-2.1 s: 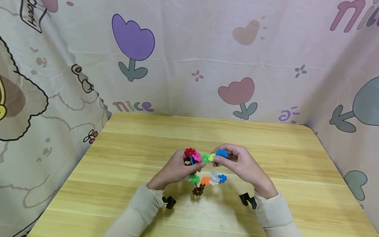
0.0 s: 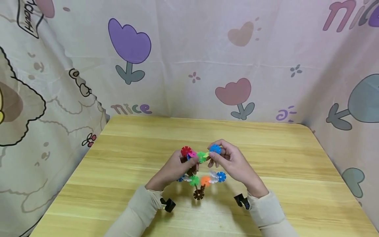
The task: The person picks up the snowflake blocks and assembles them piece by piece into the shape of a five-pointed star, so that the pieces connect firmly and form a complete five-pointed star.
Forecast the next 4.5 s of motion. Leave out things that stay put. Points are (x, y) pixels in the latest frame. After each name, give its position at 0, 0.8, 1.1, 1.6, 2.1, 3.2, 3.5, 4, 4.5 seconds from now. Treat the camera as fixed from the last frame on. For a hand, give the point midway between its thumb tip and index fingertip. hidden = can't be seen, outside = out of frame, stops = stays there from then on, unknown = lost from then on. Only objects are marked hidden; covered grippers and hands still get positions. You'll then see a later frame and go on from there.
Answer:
blue snowflake block: hidden hidden hidden hidden hidden (198, 161) (210, 154) (208, 158) (206, 159)
right hand: (206, 153) (207, 155) (205, 155) (198, 156) (208, 148) (194, 165) (206, 158) (205, 163) (204, 163)

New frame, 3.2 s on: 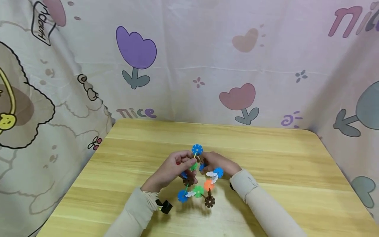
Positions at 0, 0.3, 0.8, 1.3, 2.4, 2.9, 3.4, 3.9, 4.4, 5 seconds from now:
multicolored snowflake block assembly: (199, 177) (201, 176) (202, 176) (203, 176) (204, 179) (205, 180) (205, 176) (205, 176) (207, 172) (208, 171)
blue snowflake block: (201, 167) (214, 159) (211, 163) (209, 165) (209, 163) (210, 164) (207, 160) stops
left hand: (191, 165) (193, 165) (194, 165) (195, 164) (195, 160) (195, 161) (192, 155) stops
right hand: (197, 170) (210, 163) (209, 168) (207, 168) (206, 167) (207, 167) (220, 154) (210, 170) (213, 166) (213, 162)

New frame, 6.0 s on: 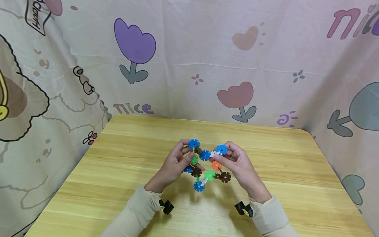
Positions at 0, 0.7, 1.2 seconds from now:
left hand: (192, 150) (197, 153) (196, 158)

